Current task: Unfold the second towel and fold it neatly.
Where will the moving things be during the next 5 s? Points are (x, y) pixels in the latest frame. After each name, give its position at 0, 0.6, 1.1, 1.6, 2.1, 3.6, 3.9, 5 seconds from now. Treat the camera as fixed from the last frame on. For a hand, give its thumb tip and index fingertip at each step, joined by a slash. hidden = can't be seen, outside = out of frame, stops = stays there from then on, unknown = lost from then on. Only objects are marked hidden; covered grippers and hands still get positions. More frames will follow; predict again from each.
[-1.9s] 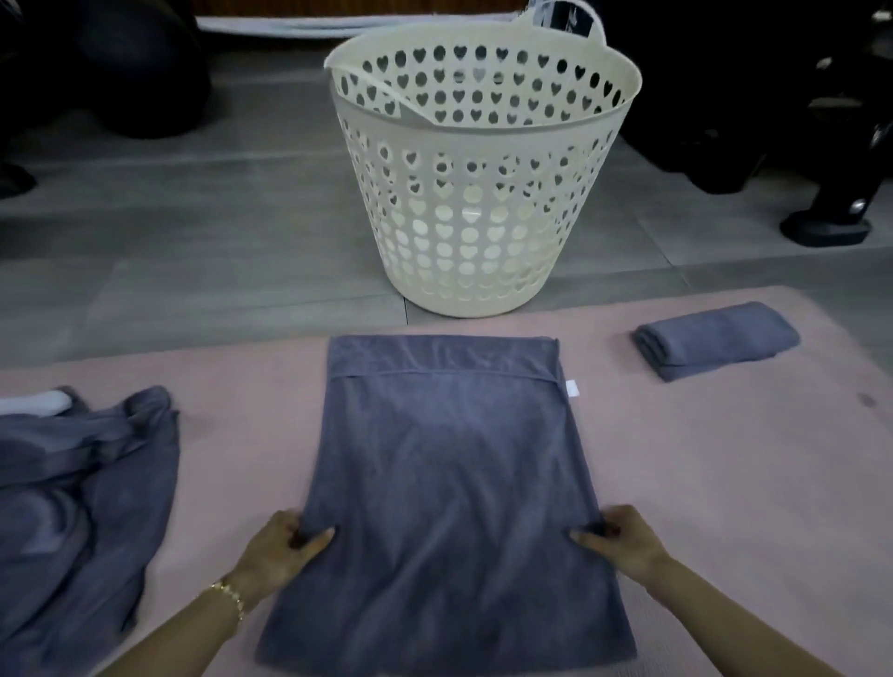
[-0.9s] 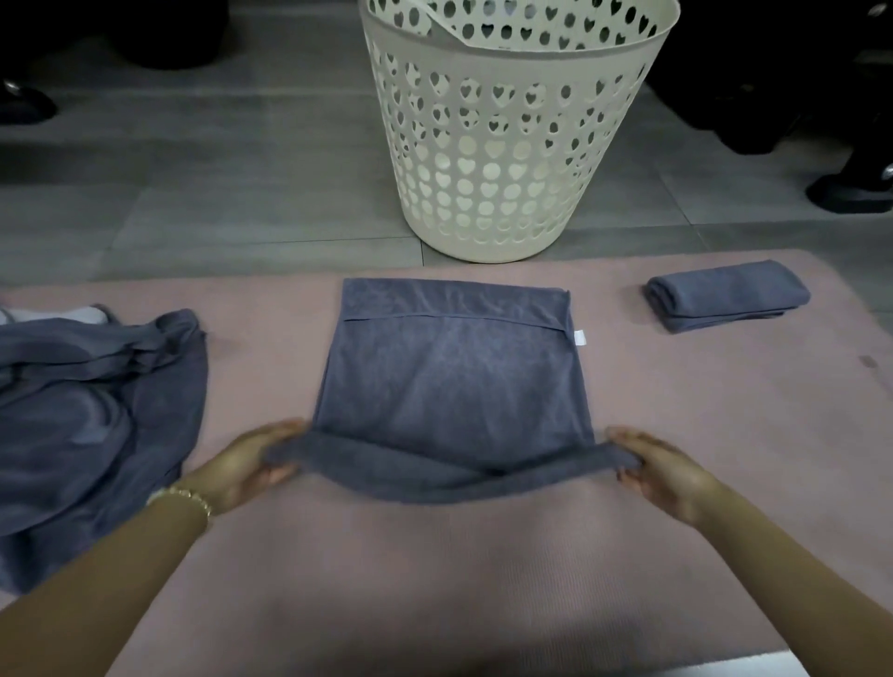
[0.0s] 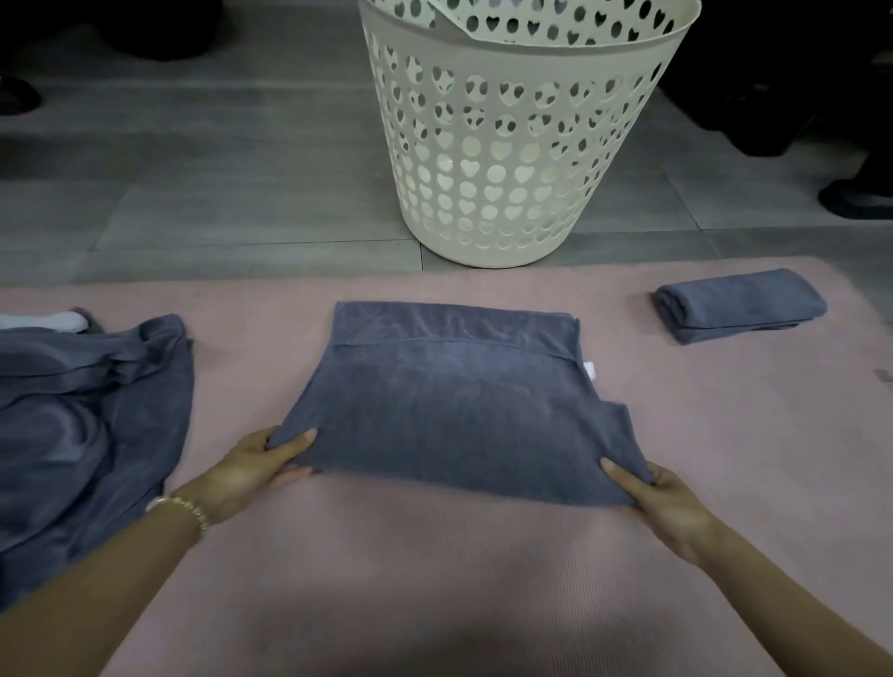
gray-blue towel with white logo: (458, 405) (451, 452) (445, 409) (447, 409) (444, 410) (447, 415) (448, 415) (498, 409)
left hand: (314, 433)/(323, 432) (345, 447)/(340, 412) (318, 324)/(323, 329) (323, 342)/(323, 350) (329, 427)/(331, 436) (340, 450)/(305, 438) (341, 454)/(304, 440) (470, 411)/(461, 378)
right hand: (598, 458)/(590, 456) (594, 464)/(599, 474) (585, 337)/(583, 344) (573, 364)/(581, 371) (579, 452)/(583, 467) (585, 475)/(593, 481) (596, 479)/(616, 492) (532, 381)/(499, 403)

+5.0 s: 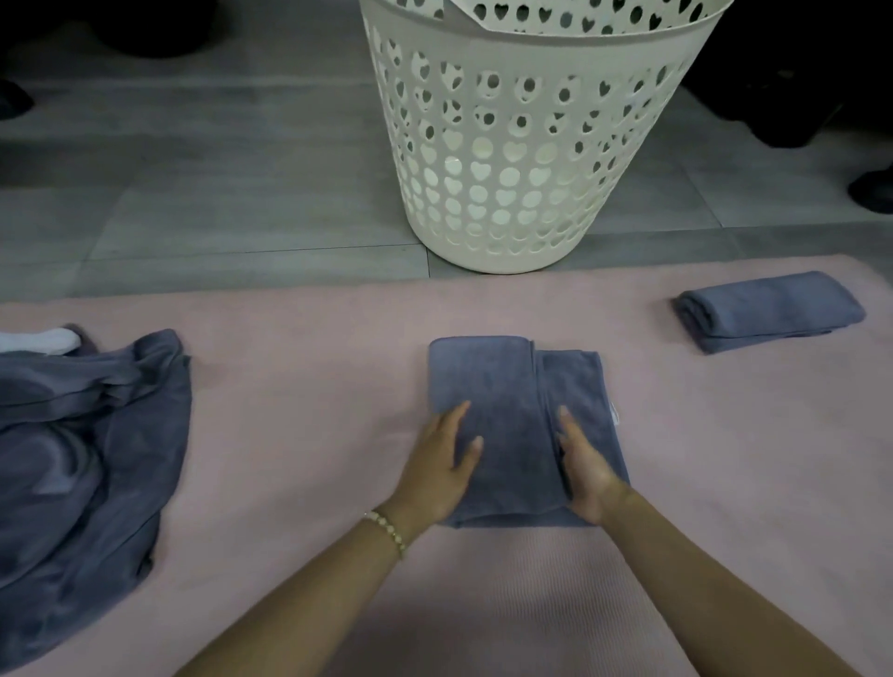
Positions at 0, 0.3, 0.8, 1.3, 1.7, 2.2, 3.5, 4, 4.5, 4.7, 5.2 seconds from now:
gray-blue towel with white logo: (513, 433) (513, 429) (527, 435) (511, 441) (474, 468) (472, 461) (475, 488) (470, 505) (457, 503) (460, 509) (474, 484)
left hand: (484, 437)/(473, 399) (488, 463)/(464, 403) (520, 436)/(469, 392) (503, 394)/(509, 395) (404, 436)/(427, 427) (422, 467)/(418, 474) (480, 541)/(456, 542) (398, 456)/(395, 465) (407, 461)/(395, 459) (405, 462)/(393, 463) (408, 439)/(369, 456)
right hand: (550, 402)/(514, 423) (543, 423)/(542, 407) (593, 471)/(621, 462) (610, 485)/(590, 462) (563, 434)/(544, 417) (541, 474)/(557, 501) (524, 566)/(529, 542) (543, 468)/(546, 465) (496, 446)/(505, 423) (445, 496)/(460, 458) (478, 453)/(487, 461)

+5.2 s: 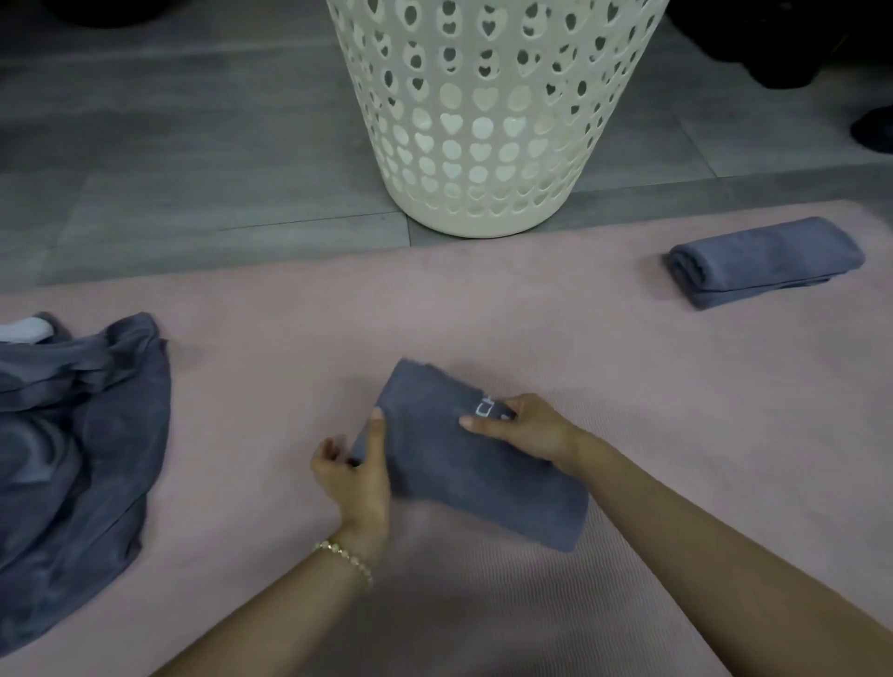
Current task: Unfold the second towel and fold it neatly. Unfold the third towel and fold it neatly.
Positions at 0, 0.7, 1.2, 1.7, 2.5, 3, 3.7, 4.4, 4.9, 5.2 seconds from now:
gray-blue towel with white logo: (467, 454) (623, 369) (740, 364) (828, 303) (780, 336) stops
gray-blue towel with CHARS logo: (63, 366) (63, 366) (63, 366) (63, 366) (63, 366) (63, 366) (63, 366) (63, 366) outside outside
gray-blue towel with wide hem: (109, 489) (109, 489) (109, 489) (109, 489) (109, 489) (109, 489) (118, 522) (81, 508) outside outside
left hand: (388, 409)/(351, 429) (650, 345)/(606, 328) (678, 303)/(657, 290) (645, 373)/(609, 312) (600, 362)/(566, 339) (149, 482)/(136, 436) outside/(13, 527) outside/(29, 422) outside outside
right hand: (459, 420)/(470, 428) (664, 334)/(623, 346) (773, 341)/(740, 343) (838, 305)/(837, 300) (706, 351)/(754, 312) (307, 412)/(328, 351) (97, 487)/(130, 495) (148, 420)/(164, 431) (22, 456)/(76, 413) outside

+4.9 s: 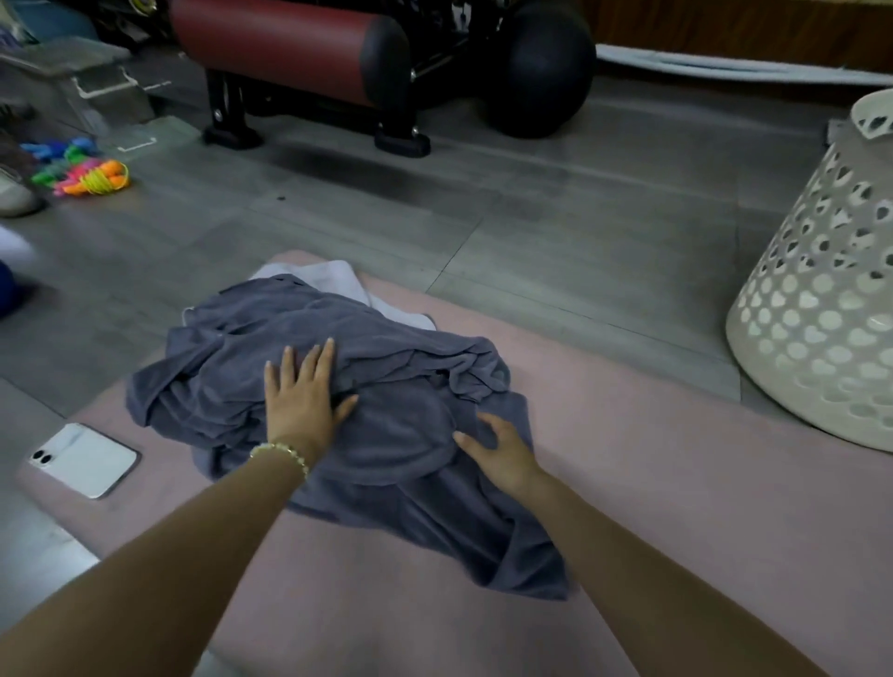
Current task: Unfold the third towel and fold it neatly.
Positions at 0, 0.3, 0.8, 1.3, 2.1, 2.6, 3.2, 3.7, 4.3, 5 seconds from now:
gray-blue towel with CHARS logo: (314, 349) (363, 373) (606, 420) hidden hidden hidden hidden outside outside outside
left hand: (357, 388)/(327, 336) (386, 405)/(356, 384) unknown
right hand: (452, 432)/(470, 413) (436, 407)/(453, 391) outside unknown

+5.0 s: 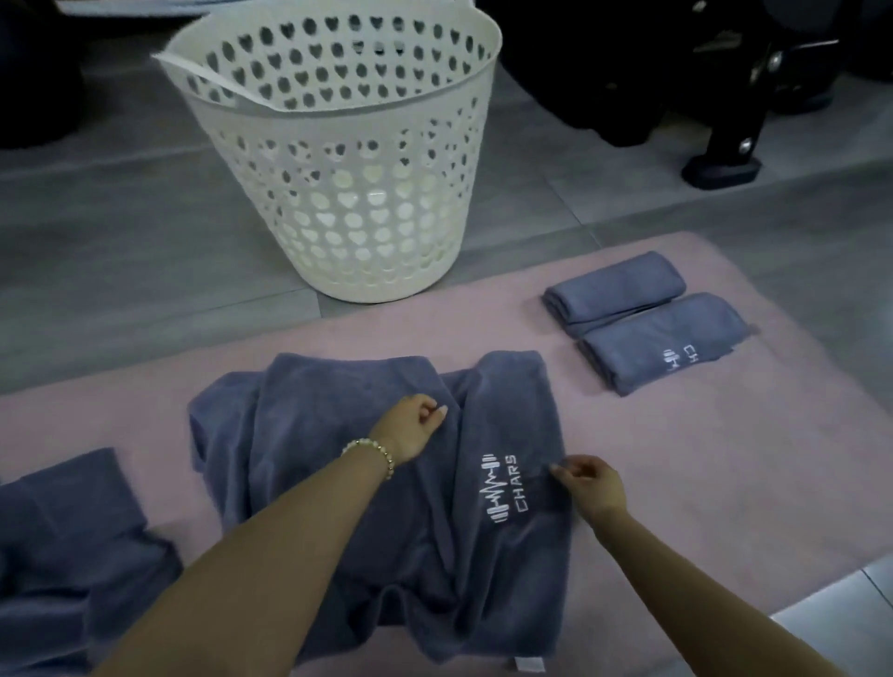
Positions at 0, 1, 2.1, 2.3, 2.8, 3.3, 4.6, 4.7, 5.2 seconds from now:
gray-blue towel with CHARS logo: (391, 496) (439, 460) (487, 421) (476, 439) (476, 439) (435, 450) (405, 490) (376, 505) (403, 494)
left hand: (445, 409)/(437, 413) (575, 320)/(569, 332) (586, 416)/(561, 384) (511, 393)/(488, 366) (177, 526)/(186, 520) (169, 509)/(203, 516) (98, 541)/(169, 539) (48, 554)/(135, 552) (139, 520)/(179, 522)
right hand: (548, 473)/(562, 473) (541, 461)/(536, 457) (711, 456)/(741, 437) (639, 416)/(661, 389) (300, 494)/(320, 471) (245, 538)/(253, 535) (160, 600)/(181, 597) outside (206, 472)/(224, 468)

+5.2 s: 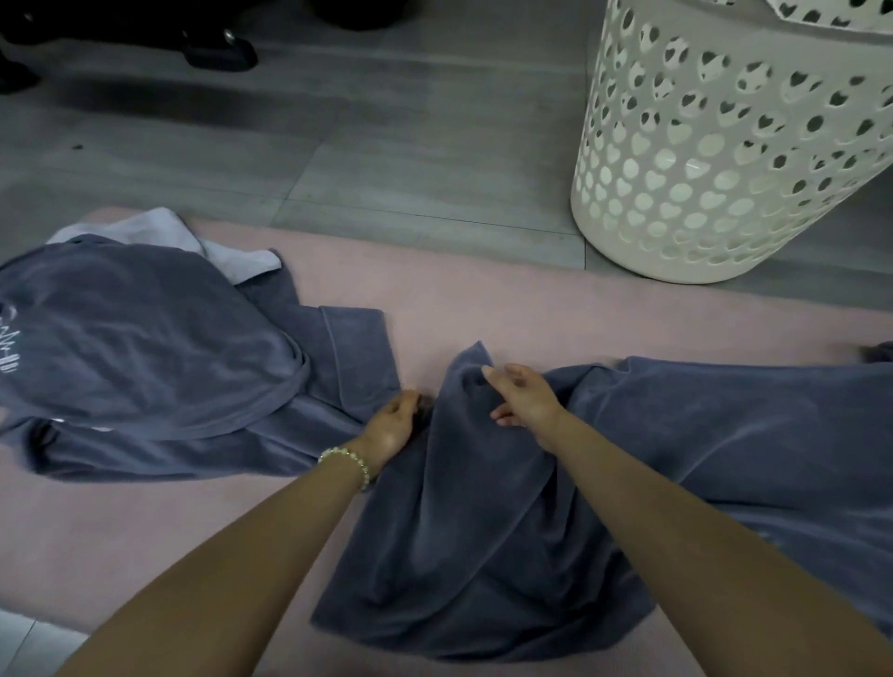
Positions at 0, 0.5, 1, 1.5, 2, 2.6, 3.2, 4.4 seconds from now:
gray-blue towel with CHARS logo: (656, 489) (610, 483) (568, 451) (621, 451) (643, 491) (678, 522) (762, 507) (774, 483)
left hand: (416, 386)/(435, 402) (446, 363)/(442, 380) (336, 304)/(337, 312) (362, 504)/(320, 493) (307, 487)/(307, 495) (377, 455)/(383, 443) (612, 479)/(608, 479) outside
right hand: (483, 372)/(490, 375) (463, 357)/(474, 371) (434, 288)/(431, 280) (505, 510)/(517, 494) (527, 592)/(551, 588) (535, 535)/(522, 547) (680, 546)/(678, 555) outside

